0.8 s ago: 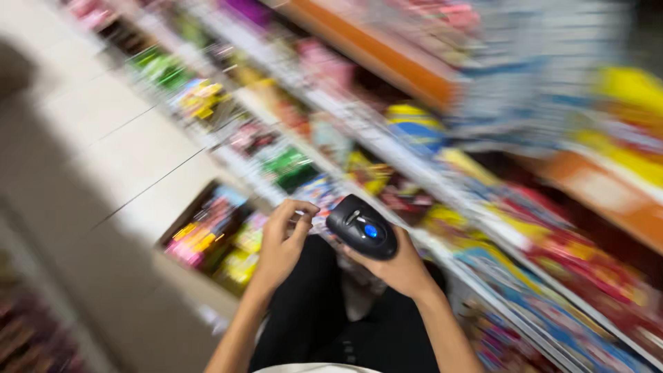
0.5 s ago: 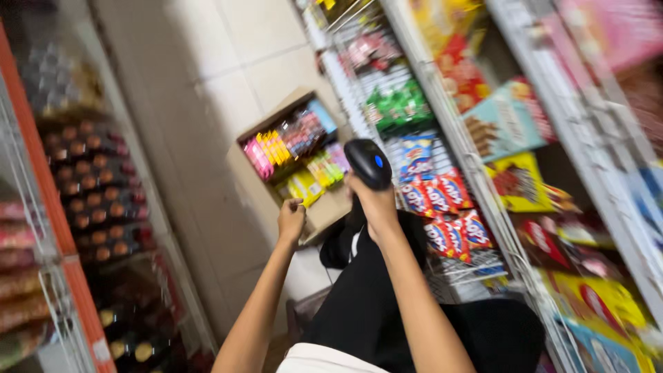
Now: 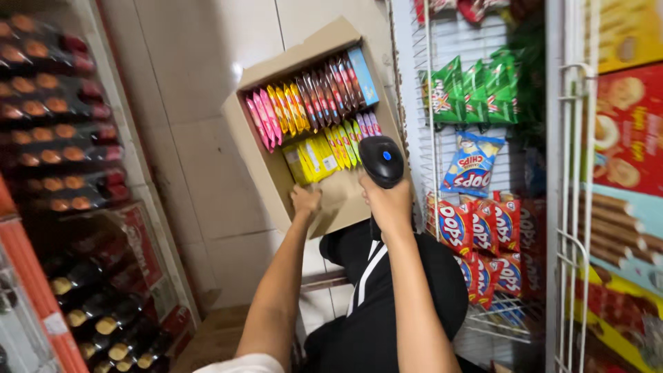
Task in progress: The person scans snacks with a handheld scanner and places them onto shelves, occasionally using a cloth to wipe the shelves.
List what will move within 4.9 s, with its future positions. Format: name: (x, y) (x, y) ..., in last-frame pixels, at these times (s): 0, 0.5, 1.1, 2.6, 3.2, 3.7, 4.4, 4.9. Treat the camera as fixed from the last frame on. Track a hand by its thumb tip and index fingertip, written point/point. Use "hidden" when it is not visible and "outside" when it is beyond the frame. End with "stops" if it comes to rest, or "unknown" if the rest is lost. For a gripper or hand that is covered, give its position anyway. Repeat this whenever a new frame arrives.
black handheld barcode scanner: (381, 162) (378, 162) (375, 155) (421, 205) outside hidden hidden hidden
yellow Nabati wafer pack: (310, 161) (310, 161) (314, 140) (337, 167) outside outside hidden hidden
left hand: (319, 188)/(296, 181) (326, 162)/(303, 166) (335, 154)/(317, 150) (303, 179)/(303, 170) outside/(445, 366) outside unknown
right hand: (361, 176)/(364, 183) (361, 174)/(361, 172) (356, 171)/(357, 173) (416, 227)/(428, 206) outside unknown

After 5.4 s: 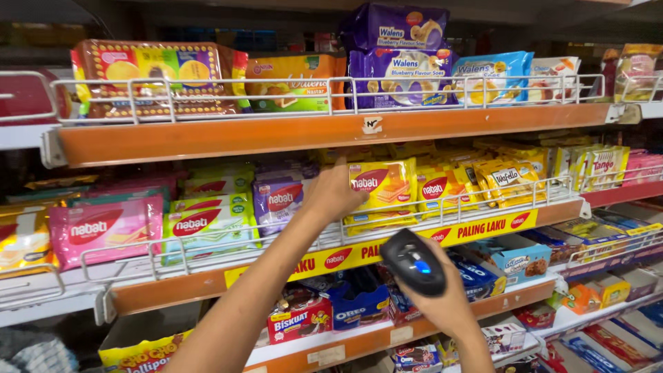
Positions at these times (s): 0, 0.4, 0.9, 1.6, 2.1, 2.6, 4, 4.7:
black handheld barcode scanner: (413, 262) (390, 252) (395, 270) outside outside outside outside outside
left hand: (366, 195)/(342, 161) (372, 206)/(345, 161) (368, 209)/(356, 156) outside outside outside outside outside
right hand: (401, 276)/(415, 244) (388, 269)/(388, 245) (387, 297)/(380, 266) outside outside outside outside outside

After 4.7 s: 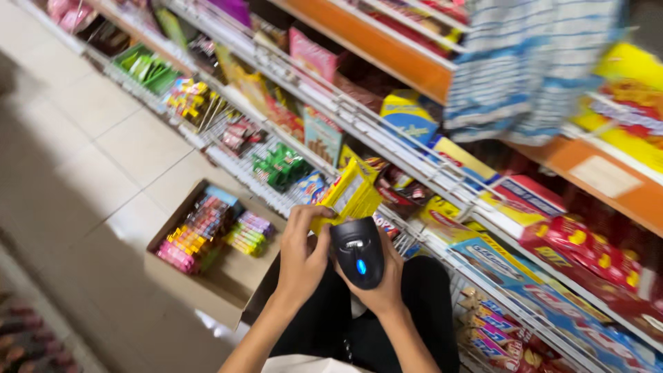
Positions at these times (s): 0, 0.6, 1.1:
black handheld barcode scanner: (357, 252) (553, 300) outside
yellow Nabati wafer pack: (349, 194) (464, 201) outside
left hand: (327, 225)/(327, 213) (468, 220)/(425, 122) outside
right hand: (335, 254)/(353, 225) (505, 287)/(520, 270) outside

